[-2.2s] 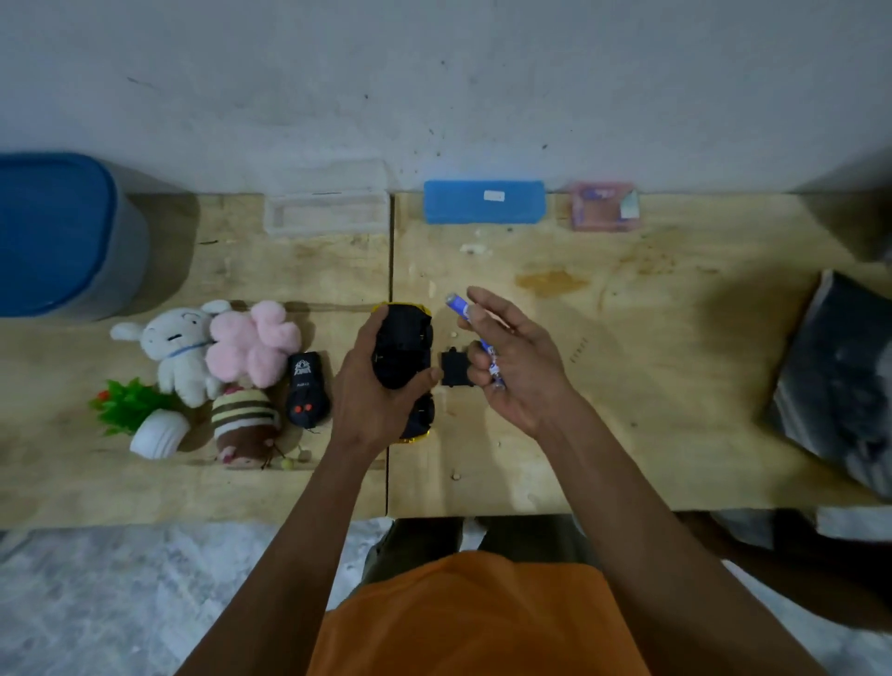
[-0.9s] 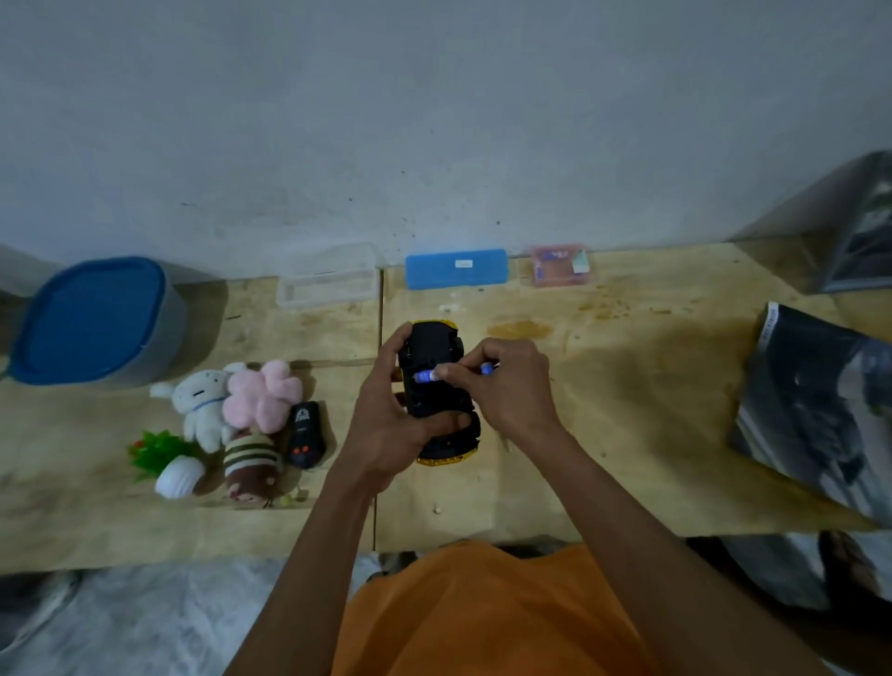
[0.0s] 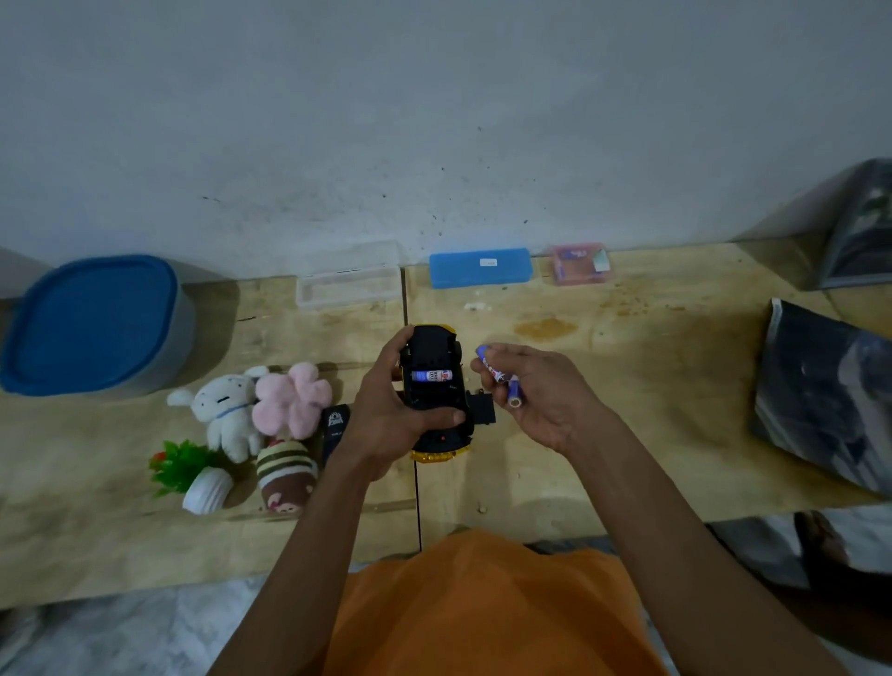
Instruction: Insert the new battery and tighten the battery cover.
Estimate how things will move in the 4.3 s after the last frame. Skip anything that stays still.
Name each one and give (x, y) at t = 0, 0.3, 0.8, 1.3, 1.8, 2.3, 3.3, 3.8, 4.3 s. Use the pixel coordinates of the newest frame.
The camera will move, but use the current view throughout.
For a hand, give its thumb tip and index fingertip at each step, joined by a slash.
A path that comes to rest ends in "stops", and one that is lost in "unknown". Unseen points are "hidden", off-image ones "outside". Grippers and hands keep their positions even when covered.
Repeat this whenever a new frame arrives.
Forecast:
gold toy car with black underside: (436, 392) (448, 384) (456, 383) (465, 388) (462, 394) (454, 399) (450, 394) (448, 399) (426, 423)
blue and white AA battery: (432, 375) (443, 367) (442, 363) (450, 368) (445, 374) (450, 380) (445, 376) (445, 382) (421, 404)
blue and white AA battery: (491, 364) (482, 354) (466, 367) (451, 379) (450, 386) (453, 392) (442, 387) (444, 394) (421, 415)
blue and white AA battery: (513, 392) (522, 354) hidden hidden hidden (494, 376) (446, 399) (442, 406) (423, 427)
left hand: (460, 425)/(421, 329) (471, 416)/(435, 320) (473, 422)/(443, 318) (478, 431)/(453, 324) (478, 434)/(447, 333) (471, 438)/(437, 344) (470, 438)/(433, 337) (457, 445)/(434, 342) (433, 464)/(420, 367)
right hand: (484, 360)/(480, 353) (479, 353)/(490, 338) (445, 373)/(437, 353) (449, 380)/(450, 376) (452, 370)/(449, 370) (486, 346)/(491, 347) (453, 389)/(466, 386) (446, 400)/(456, 371) (433, 413)/(433, 397)

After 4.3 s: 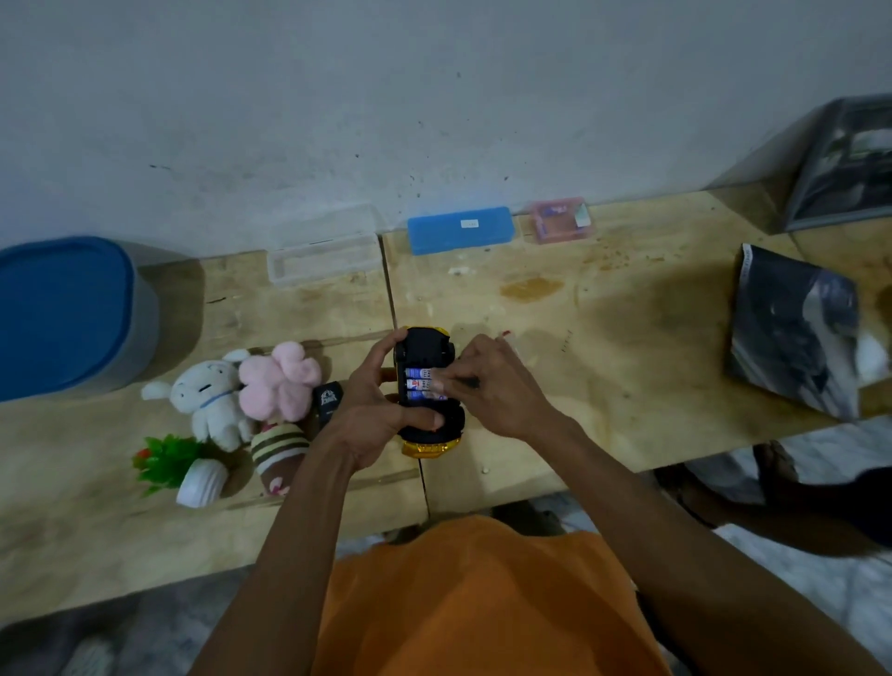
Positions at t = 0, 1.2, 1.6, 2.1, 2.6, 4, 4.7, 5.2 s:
gold toy car with black underside: (428, 392) (430, 376) (427, 374) (433, 366) (439, 364) (443, 370) (441, 369) (443, 347)
black battery cover: hidden (466, 375) (478, 326) (436, 358) (441, 356) (445, 364) (442, 362) (446, 340)
red and clear screwdriver: (551, 390) (551, 390) (551, 390) hidden hidden (520, 347) (497, 296) (487, 256)
left hand: (440, 432)/(416, 336) (448, 411)/(411, 329) (449, 414)/(408, 328) (453, 415)/(420, 315) (459, 411)/(425, 311) (461, 412)/(432, 321) (462, 410)/(428, 320) (462, 394)/(431, 293)
right hand: (435, 382)/(432, 365) (476, 368)/(474, 359) (489, 309)/(492, 311) (444, 334)/(447, 334) (443, 334)/(447, 331) (502, 319)/(499, 312) (491, 289)/(495, 276) (478, 263)/(501, 203)

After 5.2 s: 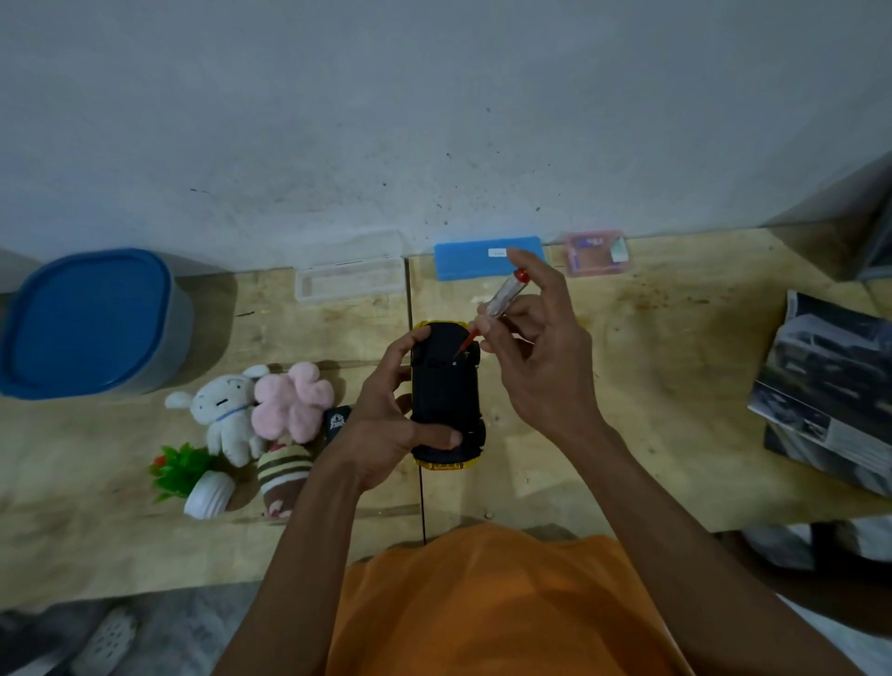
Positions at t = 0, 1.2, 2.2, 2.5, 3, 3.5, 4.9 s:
gold toy car with black underside: (446, 394) (451, 384) (443, 380) (443, 381) (441, 386) (445, 391) (420, 411)
red and clear screwdriver: (493, 311) (501, 303) (483, 305) (473, 301) (467, 299) (466, 299) (545, 350)
left hand: (461, 447)/(439, 336) (464, 439)/(446, 321) (456, 433)/(432, 318) (458, 434)/(433, 319) (457, 438)/(433, 323) (457, 444)/(438, 330) (431, 443)/(421, 359)
right hand: (485, 314)/(514, 254) (495, 308)/(527, 244) (490, 296)/(506, 244) (480, 291)/(493, 241) (472, 285)/(489, 241) (471, 290)/(482, 245) (539, 343)/(573, 300)

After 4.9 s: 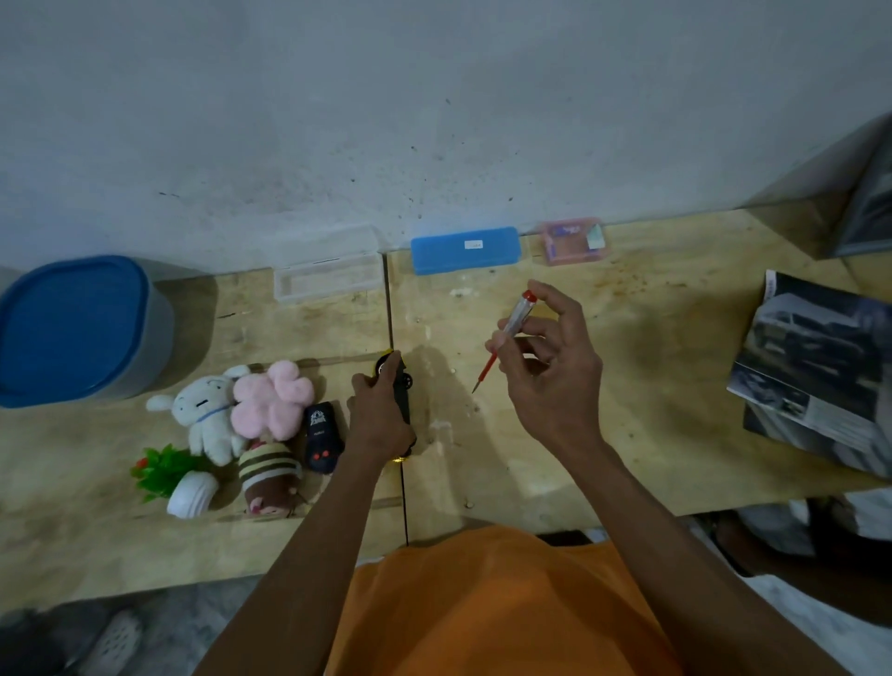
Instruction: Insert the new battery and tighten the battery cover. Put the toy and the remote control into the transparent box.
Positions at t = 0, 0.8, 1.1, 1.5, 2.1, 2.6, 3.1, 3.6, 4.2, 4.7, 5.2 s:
gold toy car with black underside: (397, 404) (435, 391) (439, 388) (442, 393) (424, 405) stops
red and clear screwdriver: (506, 337) (546, 345) (546, 356) (534, 334) (365, 281) (308, 274) (308, 268) hidden hidden hidden hidden
left hand: (409, 436)/(397, 353) (451, 389)/(421, 357) (460, 395)/(439, 361) (460, 397)/(440, 364) (322, 336)/(299, 314) (294, 295)/(273, 288) (290, 289)/(267, 271) (295, 286)/(284, 265) (293, 278)/(288, 264) (237, 354)/(231, 332) (59, 404)/(44, 388)
right hand: (500, 331)/(532, 286) (538, 338)/(559, 296) (541, 345)/(553, 304) (538, 341)/(532, 323) (368, 291)/(373, 281) (317, 278)/(320, 273) (327, 257)/(326, 228) (334, 285)/(337, 274) (341, 279)/(346, 271) (298, 344)/(297, 326) (149, 387)/(157, 368)

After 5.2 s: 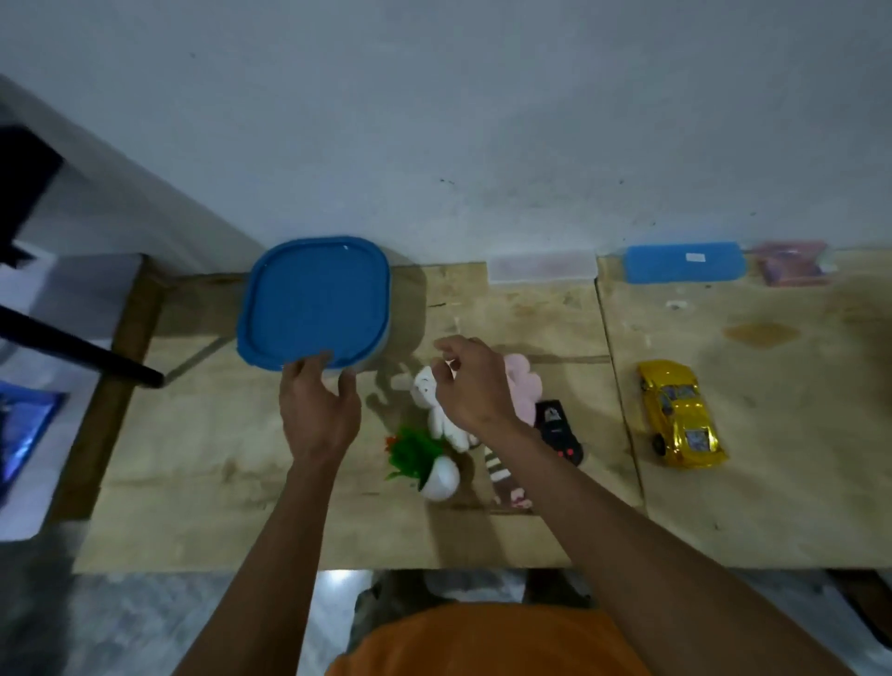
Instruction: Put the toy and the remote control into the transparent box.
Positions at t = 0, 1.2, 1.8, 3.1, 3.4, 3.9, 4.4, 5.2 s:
blue square container lid: (315, 302) (314, 297) (272, 364) (298, 464) stops
white plush dog: (433, 401) (433, 401) (433, 401) (433, 401) (433, 401) (451, 387) (433, 366) (298, 294)
pink plush flower: (520, 386) (520, 386) (520, 386) (520, 386) (520, 386) (499, 388) (506, 375) (343, 268)
striped plush cake: (509, 478) (509, 478) (509, 478) hidden hidden hidden (487, 444) (333, 334)
left hand: (348, 371)/(329, 355) (300, 321)/(255, 298) (256, 379)/(189, 345) (387, 412)/(356, 378) (448, 385)/(419, 351) (454, 382)/(442, 354) (436, 358)/(421, 328) (306, 291)/(298, 270)
right hand: (436, 363)/(435, 346) (367, 297)/(377, 298) (331, 371)/(366, 337) (486, 415)/(510, 404) (482, 406)/(526, 375) (477, 406)/(505, 373) (494, 385)/(516, 359) (328, 273)/(346, 255)

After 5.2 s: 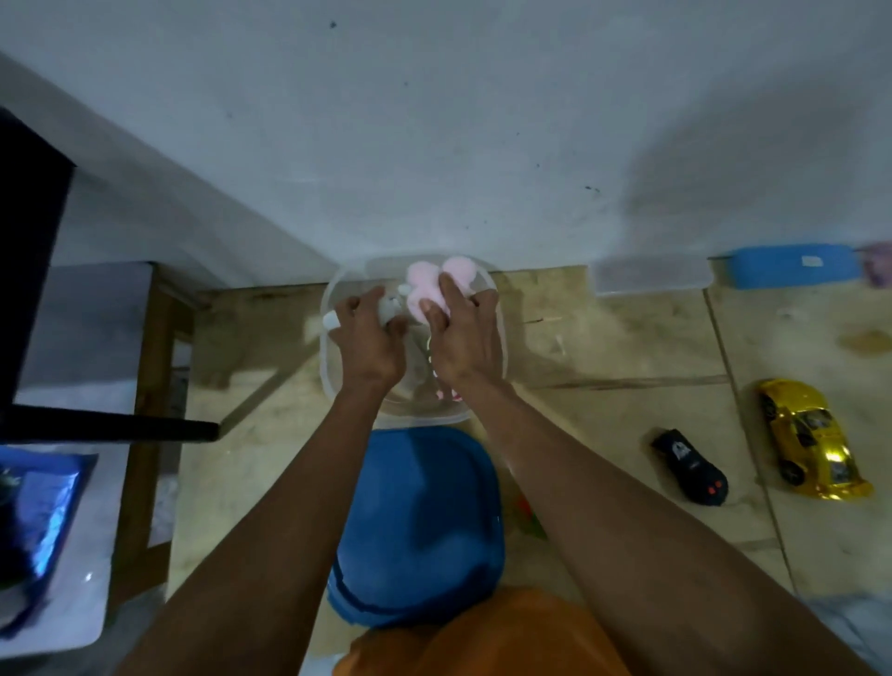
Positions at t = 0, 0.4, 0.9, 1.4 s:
striped plush cake: (442, 374) (442, 375) (468, 367) (468, 367)
small toy plant in white pot: (528, 513) (528, 513) (528, 513) (536, 496)
left hand: (398, 318)/(380, 290) (396, 319)/(384, 287) (501, 358)/(479, 323) (629, 510)/(556, 475)
right hand: (433, 300)/(445, 273) (427, 318)/(437, 284) (614, 361)/(619, 336) (675, 466)/(688, 426)

